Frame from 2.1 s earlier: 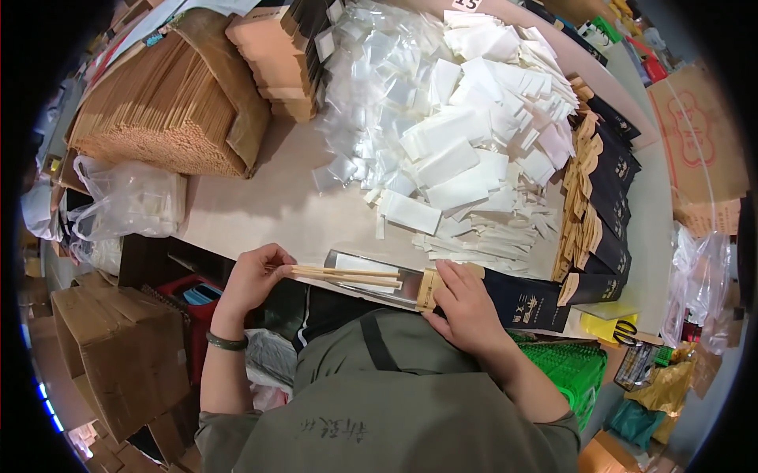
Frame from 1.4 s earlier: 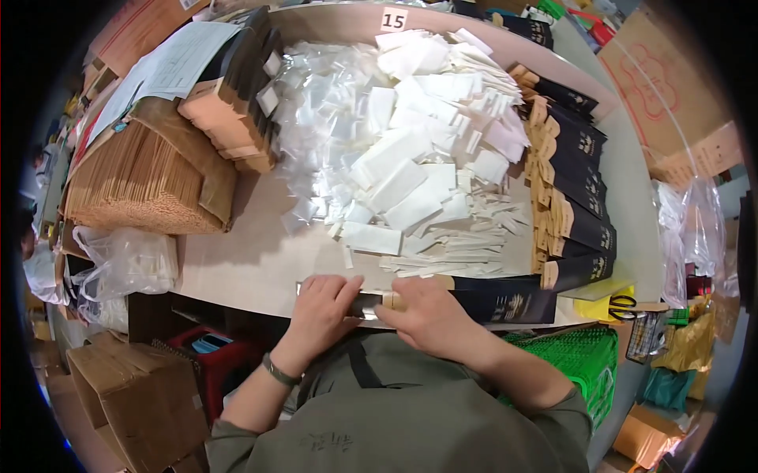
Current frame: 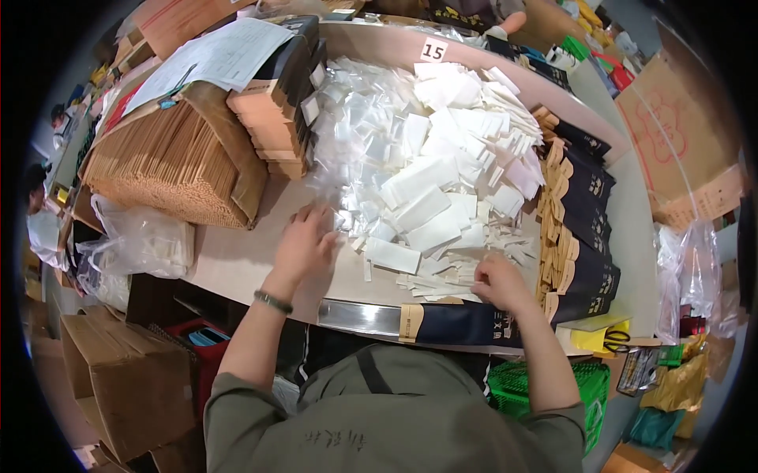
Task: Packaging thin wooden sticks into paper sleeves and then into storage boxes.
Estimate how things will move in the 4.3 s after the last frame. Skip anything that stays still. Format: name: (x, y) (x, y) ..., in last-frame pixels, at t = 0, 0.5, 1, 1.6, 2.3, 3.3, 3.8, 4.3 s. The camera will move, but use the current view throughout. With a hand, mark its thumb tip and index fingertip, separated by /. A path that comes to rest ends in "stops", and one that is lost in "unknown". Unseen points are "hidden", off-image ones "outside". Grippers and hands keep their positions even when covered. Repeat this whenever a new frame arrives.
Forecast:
shiny metal loading scoop: (361, 318) (361, 318) (361, 318) (361, 318) (361, 318) (419, 297) (386, 322) (357, 305)
dark navy paper sleeve: (462, 324) (462, 324) (462, 324) (482, 327) (477, 330) (582, 299) stops
dark navy paper sleeve: hidden hidden hidden hidden hidden (511, 317) (493, 322) (472, 324)
pair of wooden chopsticks: hidden hidden hidden (172, 165) (370, 305) hidden hidden hidden
folded white napkin: (392, 255) (389, 254) (364, 277) (359, 310) (361, 298) hidden hidden hidden
left hand: (336, 243)/(329, 213) (347, 306)/(343, 293) (189, 144)/(179, 140) (175, 227)/(184, 228) (353, 299)/(351, 285) (380, 343)/(380, 319) (363, 340)/(370, 307) (312, 241)/(304, 230)
right hand: (474, 287)/(481, 280) (418, 269)/(420, 264) (388, 292)/(395, 292) (389, 323)/(391, 308) (404, 339)/(408, 316) (436, 327)/(452, 315) (403, 323)/(409, 321) (505, 274)/(505, 267)

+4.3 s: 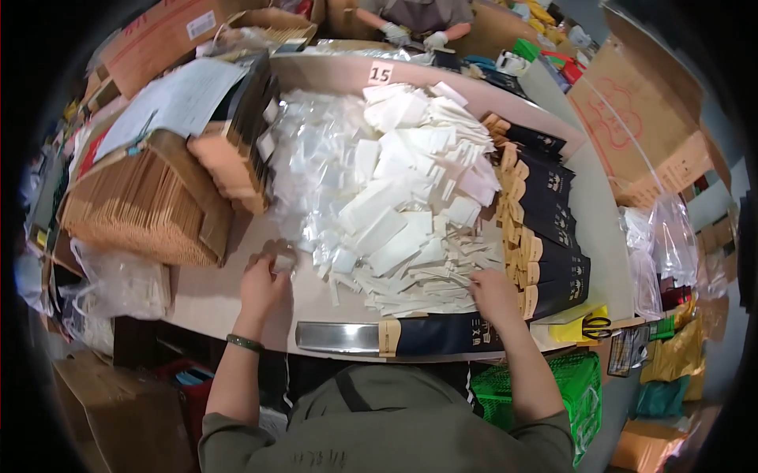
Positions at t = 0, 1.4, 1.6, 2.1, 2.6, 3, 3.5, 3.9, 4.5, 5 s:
shiny metal loading scoop: (339, 338) (339, 338) (339, 338) (339, 338) (339, 338) (345, 296) (357, 313) (349, 346) (348, 337) (348, 337)
dark navy paper sleeve: (441, 335) (441, 335) (441, 335) (457, 335) (453, 341) (557, 294) stops
dark navy paper sleeve: hidden hidden hidden hidden hidden (461, 335) (477, 332) (458, 335) (439, 336) (439, 336)
pair of wooden chopsticks: hidden hidden (144, 170) (322, 334) hidden hidden hidden hidden hidden hidden
left hand: (281, 274)/(273, 264) (161, 183)/(160, 182) (138, 199)/(139, 193) (284, 337)/(282, 334) (362, 336)/(359, 317) (335, 342)/(324, 325) (349, 352)/(341, 326) (346, 361)/(354, 323) (353, 274)/(342, 259) (331, 335)/(323, 330)
right hand: (473, 285)/(472, 278) (360, 340)/(365, 337) (362, 343)/(365, 332) (392, 361)/(396, 343) (378, 358)/(373, 334) (469, 292)/(481, 291) (406, 343)/(423, 339) (381, 339)/(387, 339) (470, 263)/(470, 257) (392, 242)/(391, 242)

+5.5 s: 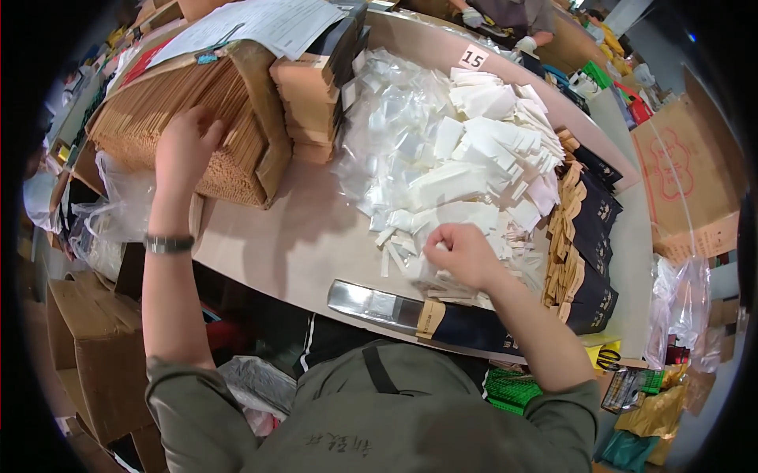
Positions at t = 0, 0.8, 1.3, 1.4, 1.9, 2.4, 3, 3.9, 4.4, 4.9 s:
shiny metal loading scoop: (375, 306) (375, 306) (375, 306) (375, 306) (375, 306) (399, 290) (407, 308) (380, 310) stops
dark navy paper sleeve: (471, 328) (471, 328) (499, 332) (494, 331) (487, 336) (585, 314) stops
dark navy paper sleeve: hidden hidden hidden hidden hidden (488, 329) (513, 331) (485, 329) stops
pair of wooden chopsticks: hidden (184, 106) (356, 307) (349, 306) hidden hidden hidden hidden hidden hidden
folded white napkin: (429, 263) (373, 304) (384, 303) (384, 303) hidden hidden hidden hidden hidden hidden
small clear plastic packet: hidden hidden hidden hidden hidden hidden hidden (384, 197) (362, 222) (377, 316)
left hand: (219, 130)/(213, 122) (176, 140)/(177, 132) (298, 299)/(300, 298) (300, 294)/(301, 292) (402, 319)/(400, 296) (393, 334)/(382, 311) (378, 329)/(383, 297) (383, 205)/(373, 182) (349, 227)/(349, 214) (291, 233)/(288, 217)
right hand: (429, 252)/(431, 250) (384, 311)/(394, 309) (424, 331)/(435, 310) (428, 337)/(437, 316) (414, 333)/(420, 309) (512, 321)/(520, 304) (446, 320)/(453, 327) (515, 290)/(517, 288) (474, 240)/(475, 238) (458, 248)/(460, 247)

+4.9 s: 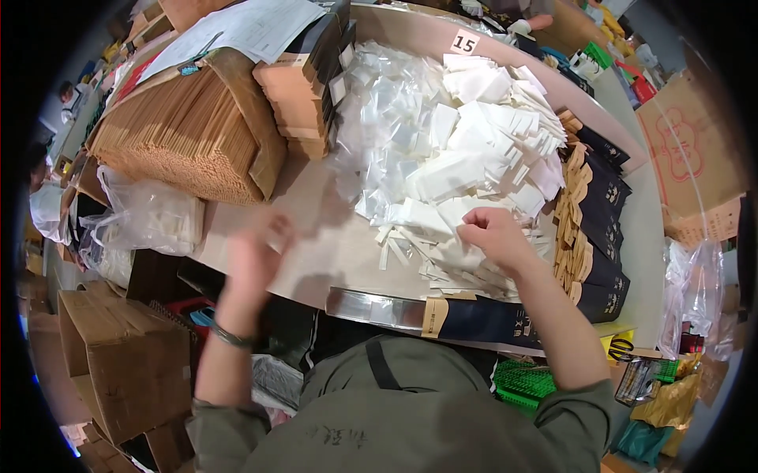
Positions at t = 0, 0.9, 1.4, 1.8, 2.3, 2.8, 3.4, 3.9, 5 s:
shiny metal loading scoop: (375, 310) (375, 310) (375, 310) (375, 310) (375, 310) (453, 302) (412, 311) (395, 306) (379, 298)
dark navy paper sleeve: (483, 322) (483, 322) (483, 322) (501, 321) (499, 324) (594, 305) stops
dark navy paper sleeve: hidden hidden hidden hidden hidden (490, 323) (517, 322) (492, 322) (492, 322)
pair of wooden chopsticks: hidden (177, 114) (372, 271) (368, 307) hidden hidden hidden hidden hidden
folded white napkin: (456, 220) (372, 307) (378, 303) (378, 303) hidden hidden hidden hidden hidden
folded white napkin: hidden hidden hidden hidden hidden hidden (435, 237) (430, 228) (396, 300)
left hand: (287, 229)/(283, 213) (167, 149)/(169, 141) (313, 292)/(316, 296) (323, 296)/(317, 295) (419, 325)/(417, 292) (414, 346)/(413, 322) (365, 328)/(379, 292) (402, 304)/(408, 276) (398, 295)/(394, 290)
right hand: (460, 236)/(462, 234) (389, 318)/(394, 310) (427, 276)/(434, 255) (433, 336)/(441, 314) (428, 331)/(428, 304) (503, 333)/(511, 309) (450, 309)/(459, 315) (419, 232)/(436, 238) (405, 301)/(403, 285)

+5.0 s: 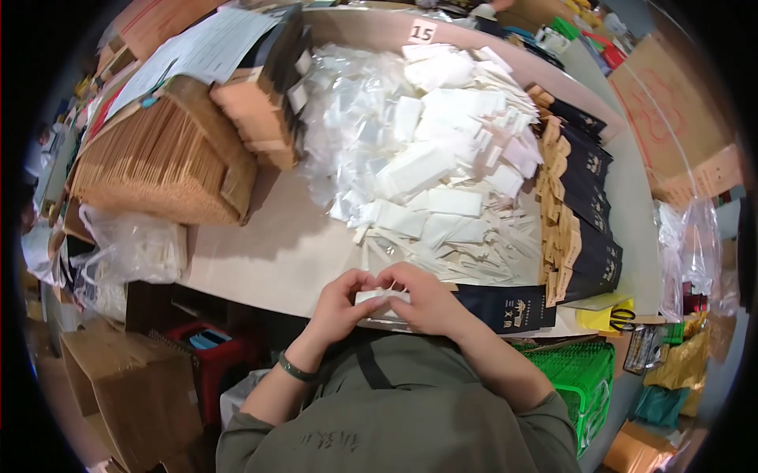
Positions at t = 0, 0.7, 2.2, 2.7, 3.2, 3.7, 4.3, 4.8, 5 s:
shiny metal loading scoop: (377, 319) (377, 319) (377, 319) (377, 319) (377, 319) (377, 319) (402, 273) (405, 281) (398, 305)
dark navy paper sleeve: (488, 307) (488, 307) (488, 307) (488, 307) (490, 311) (486, 309) (586, 277) stops
dark navy paper sleeve: hidden hidden hidden hidden hidden hidden (489, 311) (506, 302) (507, 306)
pair of wooden chopsticks: hidden hidden hidden hidden (342, 300) (388, 296) hidden hidden hidden
folded white napkin: (379, 300) (378, 304) (364, 298) (365, 307) (365, 303) hidden hidden hidden hidden
left hand: (381, 295)/(376, 291) (367, 325)/(370, 309) (290, 231)/(284, 217) (167, 148)/(161, 145) (295, 301)/(295, 299) (380, 291)/(380, 283) (382, 327)/(376, 302) (367, 317)/(362, 285) (357, 331)/(361, 294)
right hand: (388, 300)/(383, 285) (512, 250)/(517, 249) (393, 322)/(384, 304) (391, 336)/(384, 316) (425, 336)/(431, 316) (416, 326)/(419, 304) (502, 279)/(511, 270) (439, 304)/(450, 304) (434, 301)/(441, 303)

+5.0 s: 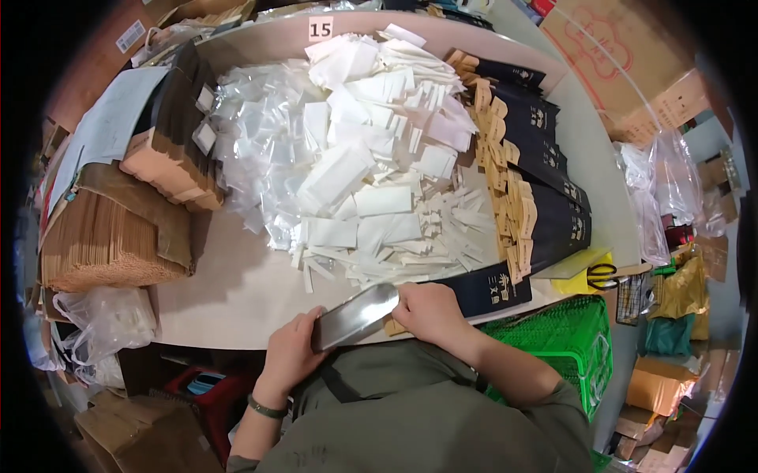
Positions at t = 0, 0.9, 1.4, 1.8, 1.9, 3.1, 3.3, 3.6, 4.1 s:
shiny metal loading scoop: (355, 317) (328, 323) (328, 323) (328, 323) (328, 323) (328, 323) (328, 323) (339, 323) (445, 335)
dark navy paper sleeve: (471, 293) (426, 305) (426, 305) (426, 305) (426, 305) (438, 306) (441, 310) (473, 295) (556, 248)
pair of wooden chopsticks: hidden hidden hidden hidden (116, 209) (343, 319) (341, 307) hidden hidden
left hand: (326, 348)/(319, 312) (258, 239)/(249, 229) (251, 298)/(237, 288) (119, 223)/(120, 218) (114, 218)/(115, 212) (330, 318)/(327, 310) (337, 316)/(335, 303) (328, 332)/(318, 303) (389, 366)/(390, 340)
right hand: (393, 304)/(402, 303) (409, 249)/(410, 245) (347, 241)/(347, 237) (340, 249)/(341, 247) (341, 247)/(343, 246) (368, 339)/(366, 318) (369, 336)/(363, 314) (387, 318)/(384, 309) (403, 320)/(406, 297)

